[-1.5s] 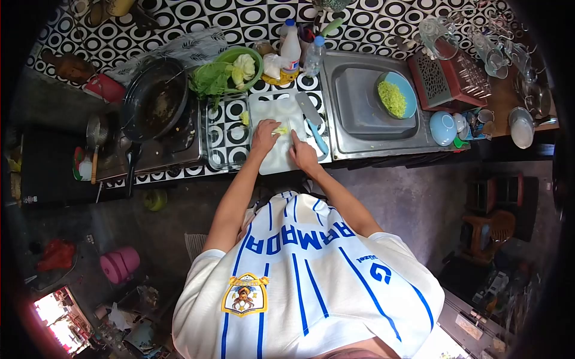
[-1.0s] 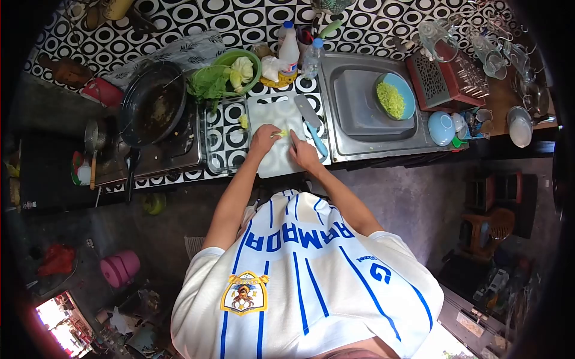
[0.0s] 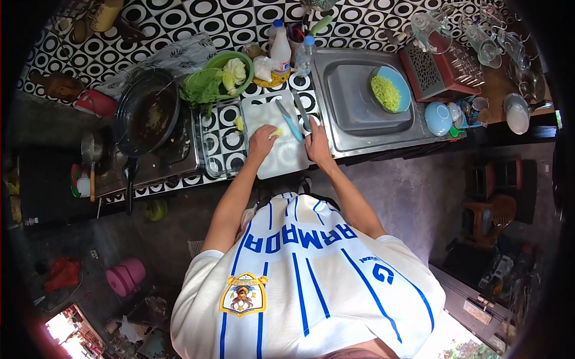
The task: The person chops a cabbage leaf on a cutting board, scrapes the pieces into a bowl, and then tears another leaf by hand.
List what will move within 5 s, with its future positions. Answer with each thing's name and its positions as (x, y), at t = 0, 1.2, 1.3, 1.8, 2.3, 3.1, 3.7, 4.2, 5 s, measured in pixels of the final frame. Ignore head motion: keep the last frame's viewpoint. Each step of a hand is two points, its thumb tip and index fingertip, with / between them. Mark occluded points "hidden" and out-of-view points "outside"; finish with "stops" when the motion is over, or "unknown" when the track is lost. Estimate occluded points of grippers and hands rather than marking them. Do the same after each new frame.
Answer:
cleaver with blue handle: (305, 118) (285, 137) (285, 137) (280, 126) (278, 125) (283, 138) (282, 143) (280, 126) (278, 140)
right hand: (310, 135)/(312, 118) (293, 168)/(290, 142) (293, 168)/(290, 142) (287, 153)/(280, 129) (289, 145)/(282, 123) (290, 165)/(288, 139) (295, 171)/(289, 144) (287, 147)/(285, 125) (288, 166)/(283, 141)

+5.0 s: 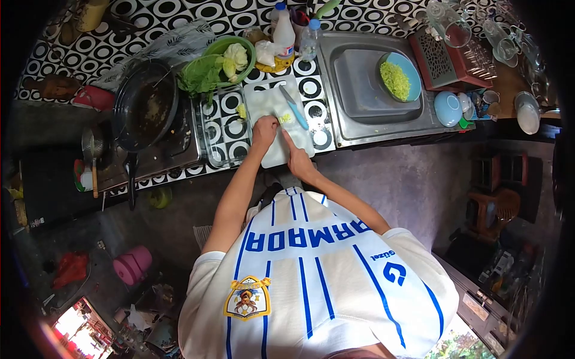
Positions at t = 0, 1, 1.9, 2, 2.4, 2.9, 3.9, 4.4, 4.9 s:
right hand: (293, 155)/(288, 129) (295, 154)/(289, 130) (295, 143)/(293, 121) (294, 144)/(291, 122) (291, 145)/(289, 124) (288, 141)/(285, 121) (291, 138)/(288, 117) (288, 146)/(286, 125) (287, 144)/(283, 123)

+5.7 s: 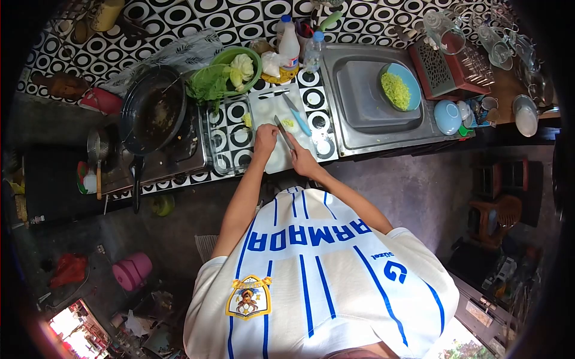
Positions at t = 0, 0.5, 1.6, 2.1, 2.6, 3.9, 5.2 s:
cleaver with blue handle: (284, 133) (283, 133) (283, 135) (282, 135) (279, 135) (274, 126) (285, 131)

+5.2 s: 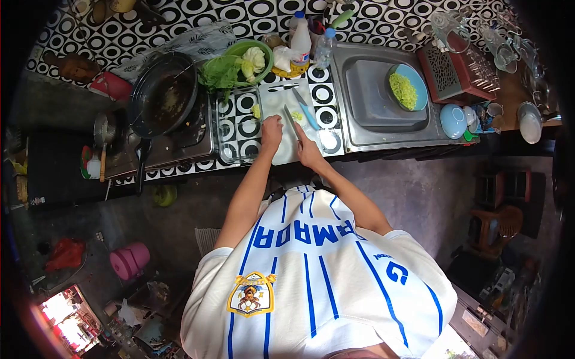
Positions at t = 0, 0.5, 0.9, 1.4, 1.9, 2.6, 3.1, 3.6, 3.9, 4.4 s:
cleaver with blue handle: (293, 123) (287, 126) (285, 126) (287, 129) (291, 131) (313, 121) (300, 129) (297, 125) (304, 128) (312, 112)
left hand: (279, 124)/(280, 118) (278, 123)/(274, 111) (278, 123)/(272, 110) (277, 122)/(265, 104) (278, 123)/(266, 106) (285, 134)/(270, 116) (287, 140)/(270, 121) (287, 141)/(269, 122) (287, 140)/(272, 123) (286, 137)/(279, 125)
right hand: (300, 144)/(298, 121) (294, 145)/(292, 125) (293, 147)/(291, 126) (295, 148)/(292, 129) (305, 153)/(300, 132) (321, 142)/(318, 125) (312, 146)/(306, 129) (315, 139)/(304, 124) (320, 141)/(311, 129) (322, 130)/(318, 119)

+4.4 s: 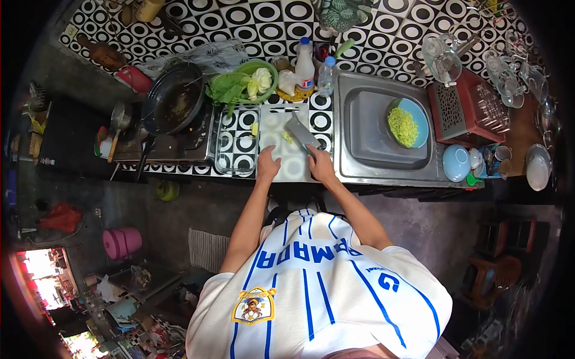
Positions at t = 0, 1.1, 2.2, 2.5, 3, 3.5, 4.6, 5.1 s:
small knife with blue handle: (300, 133) (300, 133) (294, 138) (285, 154) (282, 150) (284, 155) (288, 158) (279, 153)
yellow-green cabbage leaf piece: (254, 129) (267, 132) (279, 147) stops
left hand: (277, 158)/(273, 145) (270, 137)/(267, 121) (275, 154)/(278, 144) (276, 153)/(277, 142) (276, 156)/(277, 143) (277, 156)/(277, 143) (274, 160)/(275, 146) (274, 163)/(274, 147)
right hand: (310, 156)/(308, 145) (312, 147)/(314, 138) (299, 154)/(300, 139) (291, 171)/(289, 152) (285, 171)/(284, 148) (290, 177)/(286, 153) (293, 179)/(289, 156) (285, 172)/(279, 150)

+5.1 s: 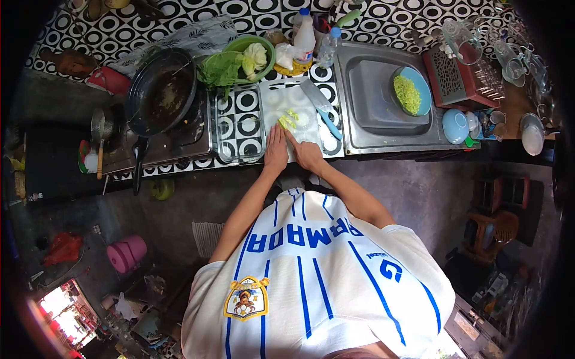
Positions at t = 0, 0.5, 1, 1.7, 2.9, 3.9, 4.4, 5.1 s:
small knife with blue handle: (287, 132) (286, 132) (299, 144) (286, 136) (294, 144) (309, 119) (308, 114) (308, 114)
left hand: (284, 143)/(280, 127) (281, 145)/(280, 127) (284, 145)/(279, 129) (283, 146)/(279, 130) (283, 146)/(278, 130) (280, 135)/(280, 131) (284, 123)/(280, 113) (282, 119)/(281, 109)
right hand: (297, 151)/(288, 129) (297, 149)/(287, 127) (308, 164)/(300, 141) (300, 153)/(287, 133) (307, 161)/(296, 141) (309, 129)/(311, 118) (288, 131)/(288, 129) (290, 124)/(289, 124)

